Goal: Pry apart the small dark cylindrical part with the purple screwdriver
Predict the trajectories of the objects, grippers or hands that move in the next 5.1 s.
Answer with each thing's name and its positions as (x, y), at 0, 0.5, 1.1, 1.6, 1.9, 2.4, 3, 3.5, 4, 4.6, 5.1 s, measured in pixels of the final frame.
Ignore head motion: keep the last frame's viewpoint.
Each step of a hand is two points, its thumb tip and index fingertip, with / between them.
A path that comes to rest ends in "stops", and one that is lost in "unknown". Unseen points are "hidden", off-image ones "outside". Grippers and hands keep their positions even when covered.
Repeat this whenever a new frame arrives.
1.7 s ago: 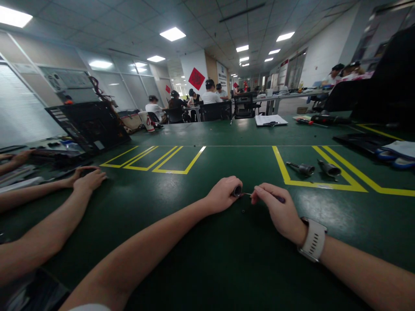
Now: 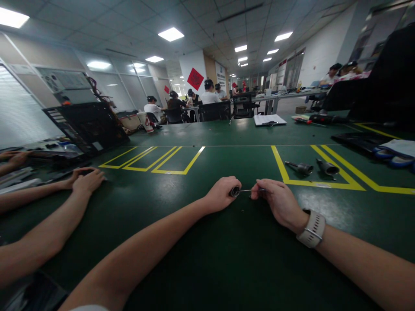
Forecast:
small dark cylindrical part: (235, 191) (237, 195) (230, 184) (220, 174) (217, 172) (213, 175) (229, 201) (231, 209) (236, 218) (238, 222) (236, 228)
purple screwdriver: (261, 190) (265, 191) (265, 186) (240, 225) (242, 218) (243, 216) (283, 206) (276, 211) (283, 217) (286, 262) (280, 273)
left hand: (236, 194)/(239, 193) (236, 196)/(240, 197) (234, 186)/(233, 184) (230, 174)/(222, 175) (228, 171)/(220, 172) (229, 176)/(223, 170) (232, 210)/(232, 190) (234, 216)/(234, 198) (240, 226)/(240, 206) (240, 231)/(243, 212) (241, 227)/(242, 218)
right hand: (256, 180)/(254, 192) (259, 180)/(261, 193) (255, 181)/(253, 188) (244, 226)/(227, 226) (247, 220)/(233, 222) (248, 220)/(237, 219) (269, 199)/(269, 211) (261, 204)/(264, 218) (265, 209)/(269, 225) (262, 256)/(262, 268) (261, 263)/(256, 280)

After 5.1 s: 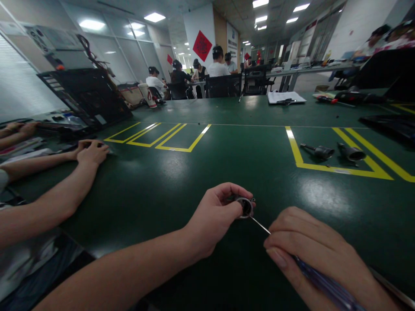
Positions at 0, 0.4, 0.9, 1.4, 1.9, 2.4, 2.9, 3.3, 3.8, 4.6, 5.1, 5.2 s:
small dark cylindrical part: (244, 207) (242, 207) (243, 202) (244, 201) (250, 204) (252, 207) (246, 199) (243, 198) (247, 207) (243, 205) (242, 196) (242, 196)
purple screwdriver: (302, 263) (306, 260) (295, 195) (296, 195) (294, 211) (303, 207) (296, 225) (311, 262) (302, 264) (315, 246) (292, 200) (291, 201)
left hand: (250, 207)/(252, 198) (247, 206)/(252, 200) (246, 207)/(249, 193) (247, 208)/(250, 191) (251, 212)/(254, 194) (252, 217)/(258, 198) (250, 207)/(250, 189) (246, 203)/(247, 189) (253, 207)/(254, 198) (250, 204)/(251, 195) (248, 204)/(243, 186) (248, 203)/(240, 185)
right hand: (276, 249)/(270, 266) (278, 248)/(277, 268) (279, 184)/(279, 199) (279, 186)/(280, 200) (271, 202)/(276, 225) (278, 198)/(282, 221) (270, 214)/(280, 240) (285, 242)/(283, 257) (275, 241)/(273, 256) (287, 230)/(283, 245) (275, 191)/(273, 208) (273, 192)/(274, 210)

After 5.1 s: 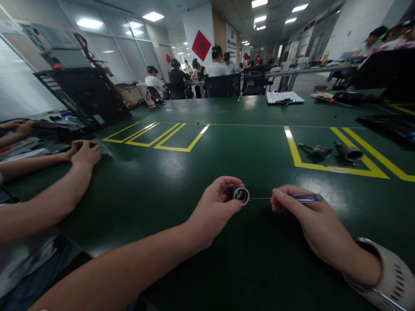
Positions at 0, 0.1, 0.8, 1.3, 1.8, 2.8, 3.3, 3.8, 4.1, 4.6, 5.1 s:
small dark cylindrical part: (241, 195) (241, 195) (243, 196) (249, 206) (245, 208) (238, 137) (238, 138) (234, 168) (230, 170) (232, 171) (231, 174)
purple screwdriver: (290, 199) (289, 199) (326, 243) (305, 249) (300, 257) (259, 163) (259, 165) (264, 162) (270, 163) (267, 173) (265, 171)
left hand: (247, 203)/(242, 185) (247, 202)/(239, 184) (248, 201)/(246, 188) (251, 207)/(258, 195) (247, 206)/(257, 200) (243, 137)/(236, 128) (238, 141)/(237, 132) (235, 175)/(238, 162) (238, 175)/(234, 170) (240, 177)/(235, 174) (240, 177)/(235, 177)
right hand: (273, 190)/(272, 207) (272, 191)/(272, 209) (295, 227)/(293, 243) (277, 239)/(275, 251) (277, 240)/(274, 257) (253, 165)/(251, 162) (254, 166)/(251, 164) (252, 160)/(250, 166) (266, 151)/(261, 168) (251, 167)/(250, 173) (250, 166)/(249, 172)

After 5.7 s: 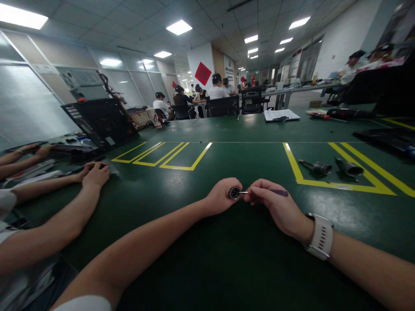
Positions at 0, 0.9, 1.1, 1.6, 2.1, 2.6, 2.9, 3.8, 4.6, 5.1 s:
purple screwdriver: (266, 193) (265, 192) (264, 194) (264, 196) (267, 202) (268, 193) (266, 204) (267, 191) (269, 192) (257, 211)
right hand: (251, 187)/(250, 194) (256, 186)/(256, 194) (255, 190)/(255, 198) (252, 193)/(253, 201) (252, 195)/(252, 205) (254, 186)/(254, 197) (250, 197)/(250, 206) (257, 186)/(259, 193) (258, 186)/(259, 197) (244, 205)/(242, 209)

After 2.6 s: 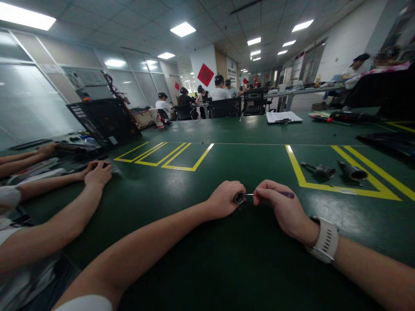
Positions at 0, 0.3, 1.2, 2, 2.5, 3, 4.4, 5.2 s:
purple screwdriver: (271, 195) (269, 206) (270, 193) (272, 195) (259, 213) (269, 194) (268, 192) (269, 195)
right hand: (257, 188)/(257, 199) (253, 199)/(253, 208) (260, 189)/(261, 196) (261, 188)/(261, 199) (247, 207)/(244, 211) (256, 189)/(256, 199) (258, 188)/(259, 193) (258, 190)/(260, 199)

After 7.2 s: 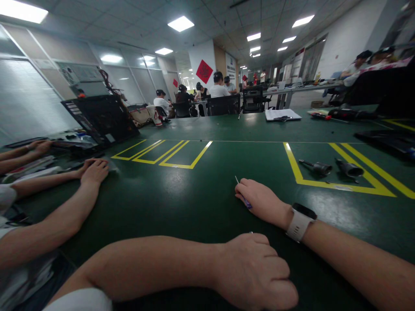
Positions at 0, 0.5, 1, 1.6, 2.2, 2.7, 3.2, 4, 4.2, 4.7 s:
small dark cylindrical part: hidden hidden hidden (240, 199) (227, 181) (232, 181) stops
purple screwdriver: (244, 197) (258, 182) (269, 180) (268, 180) (266, 189) (254, 196) (251, 193) (266, 182) stops
left hand: (278, 302)/(280, 291) (283, 303)/(283, 291) outside/(285, 291) (252, 201)/(248, 190) (232, 189)/(233, 175) (234, 188)/(235, 175) (233, 185)/(236, 176) (232, 181)/(236, 176) stops
right hand: (238, 196)/(238, 198) (247, 182)/(243, 183) (257, 171)/(259, 187) (254, 173)/(255, 188) (255, 184)/(252, 187) (245, 194)/(242, 194) (244, 193)/(240, 193) (253, 178)/(252, 183) (252, 179)/(250, 184) (254, 177)/(253, 183)

